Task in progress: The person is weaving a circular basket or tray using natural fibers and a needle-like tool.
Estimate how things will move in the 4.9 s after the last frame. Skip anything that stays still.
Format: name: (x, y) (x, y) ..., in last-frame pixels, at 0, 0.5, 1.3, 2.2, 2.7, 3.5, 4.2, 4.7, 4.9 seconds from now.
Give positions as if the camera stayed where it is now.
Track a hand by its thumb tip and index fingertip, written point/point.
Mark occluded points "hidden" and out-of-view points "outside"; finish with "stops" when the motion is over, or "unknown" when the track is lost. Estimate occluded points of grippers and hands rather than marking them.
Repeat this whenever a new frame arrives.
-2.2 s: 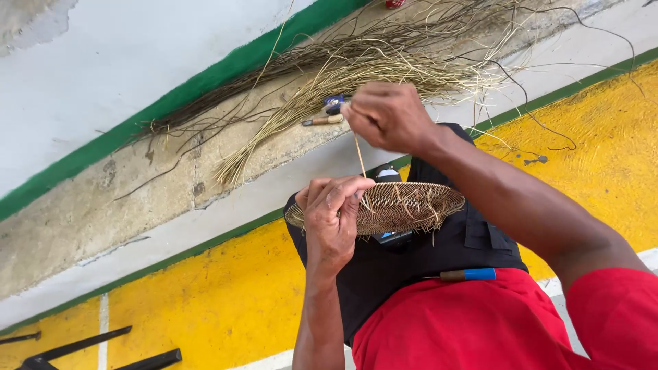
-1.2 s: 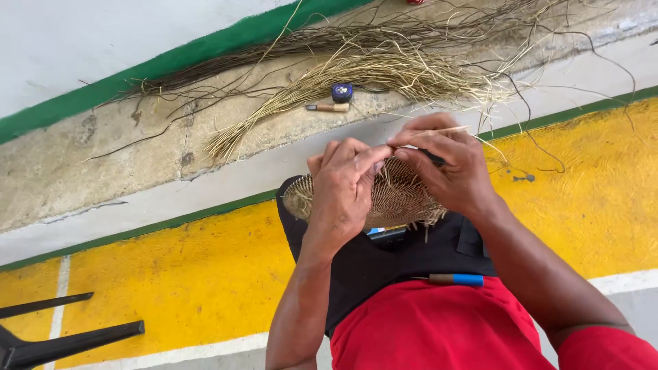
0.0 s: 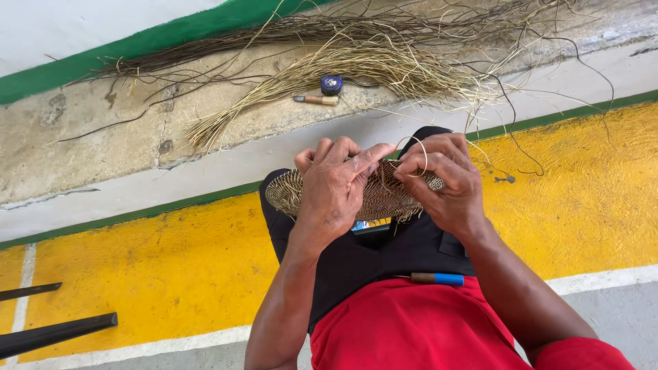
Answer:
round woven fiber tray: (360, 190) (360, 195) (376, 187) (365, 190) (361, 189) (359, 190) (362, 194) (367, 190) (371, 189)
thin pale weaving strand: (417, 144) (406, 182) (381, 158) (408, 164) (407, 159) (404, 170) (388, 198) (377, 168) (372, 150)
left hand: (366, 172)/(391, 147) (362, 180)/(392, 162) (377, 172)/(379, 164) (375, 171)/(387, 156) (375, 172)/(386, 157) (372, 172)/(385, 156) (369, 185)/(383, 169) (368, 180)/(373, 161) (377, 177)/(377, 170)
right hand: (396, 179)/(402, 171) (407, 173)/(399, 163) (374, 131)/(381, 140) (399, 189)/(407, 175) (392, 186)/(399, 177) (385, 180)/(386, 170) (388, 177)/(369, 172) (374, 141)/(370, 136) (362, 111)/(380, 124)

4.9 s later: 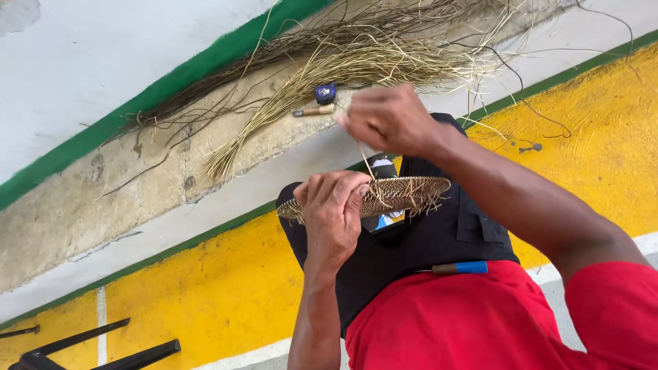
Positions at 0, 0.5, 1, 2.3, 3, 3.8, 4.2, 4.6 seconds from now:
round woven fiber tray: (364, 197) (357, 198) (353, 199) (353, 206) stops
thin pale weaving strand: (364, 157) (373, 162) (390, 159) (384, 171) (375, 184) (383, 170) (388, 166) (389, 165)
left hand: (367, 185)/(366, 178) (355, 179)/(362, 166) (358, 181)/(365, 163) (359, 182)/(362, 162) (357, 187)/(358, 175) (360, 181)/(363, 167) stops
right hand: (346, 122)/(367, 130) (405, 191)/(393, 169) (381, 185)/(382, 176) (387, 178)/(379, 164) (370, 137)/(361, 132) (401, 212)/(398, 196) (383, 184)/(382, 179) (382, 187)/(385, 182)

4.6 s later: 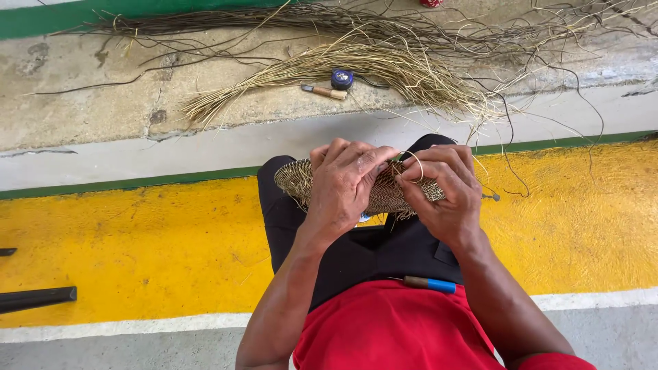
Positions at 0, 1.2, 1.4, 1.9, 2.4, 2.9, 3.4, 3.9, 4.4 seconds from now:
thin pale weaving strand: (416, 159) (417, 138) (416, 140) (422, 143) (422, 142) (420, 137) (416, 146) (412, 162) (389, 146)
left hand: (380, 167)/(397, 149) (385, 154)/(381, 149) (384, 154)/(381, 149) (387, 161)/(388, 153) (385, 160)/(385, 154) (385, 159)/(385, 155) (385, 158)/(384, 154) (381, 168)/(378, 157) (379, 166)/(378, 159)
right hand: (399, 179)/(409, 174) (398, 161)/(405, 155) (397, 163)/(403, 158) (400, 165)/(408, 160) (399, 166)/(407, 162) (397, 164)/(405, 159) (397, 165)/(406, 160) (407, 167)/(405, 157) (398, 94)/(394, 98)

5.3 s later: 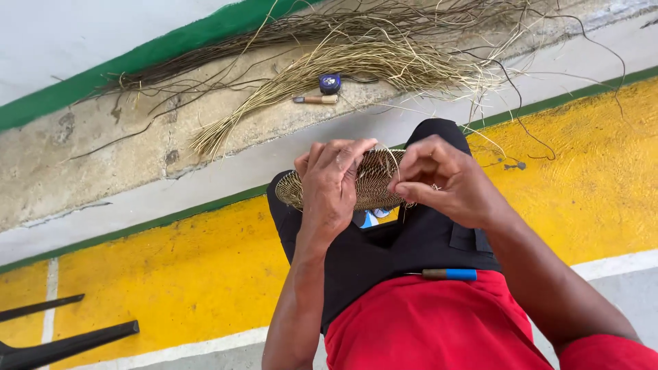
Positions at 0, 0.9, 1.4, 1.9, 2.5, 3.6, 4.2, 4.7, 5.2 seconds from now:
thin pale weaving strand: (394, 160) (390, 151) (385, 156) (391, 181) (376, 160) (386, 154) (382, 155) (388, 155) (395, 156)
left hand: (360, 159)/(373, 141) (364, 166)/(373, 145) (366, 167)/(374, 148) (372, 178)/(385, 161) (366, 167)/(364, 161) (359, 165)/(368, 148) (361, 168)/(370, 150) stops
right hand: (403, 197)/(399, 185) (384, 168)/(386, 159) (382, 169)/(380, 161) (386, 148)/(373, 141) (354, 139)/(363, 139) (384, 174)/(391, 163) (379, 171)/(386, 163) (378, 168)/(382, 160) (382, 166)/(386, 159)

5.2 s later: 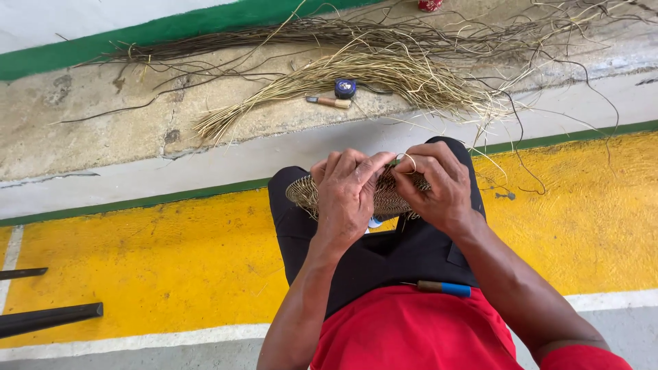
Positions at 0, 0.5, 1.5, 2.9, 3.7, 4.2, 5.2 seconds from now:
thin pale weaving strand: (411, 160) (400, 161) (395, 136) (414, 160) (421, 167) (415, 169) (396, 162)
left hand: (381, 170)/(393, 151) (378, 168)/(387, 150) (380, 156)/(377, 154) (376, 173)/(398, 149) (386, 177)/(405, 155) (384, 178)/(403, 157) (393, 174)/(395, 165)
right hand: (396, 169)/(403, 163) (391, 176)/(396, 167) (419, 83)/(402, 78) (405, 175)/(414, 166) (404, 174)/(416, 165) (401, 183)/(409, 174) (402, 151)/(399, 148)

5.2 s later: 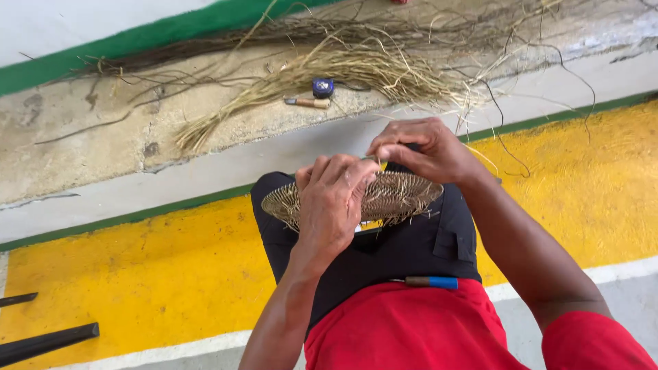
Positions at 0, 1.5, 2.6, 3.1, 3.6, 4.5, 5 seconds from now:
blue and brown handled awl: (430, 282) (430, 282) (430, 282) (420, 270) (404, 220) (405, 218) (398, 223)
thin pale weaving strand: (377, 163) (393, 168) (395, 175) (385, 170) (382, 194) (384, 197) (380, 202)
left hand: (374, 177)/(375, 168) (369, 174)/(365, 169) (365, 170)/(359, 167) (367, 180)/(361, 177) (376, 194)/(367, 188) stops
right hand: (383, 151)/(379, 149) (383, 182)/(395, 173) (391, 189)/(403, 181) (424, 287)/(421, 268) (406, 229)/(395, 202) (402, 226)/(386, 194) (401, 225)/(382, 196)

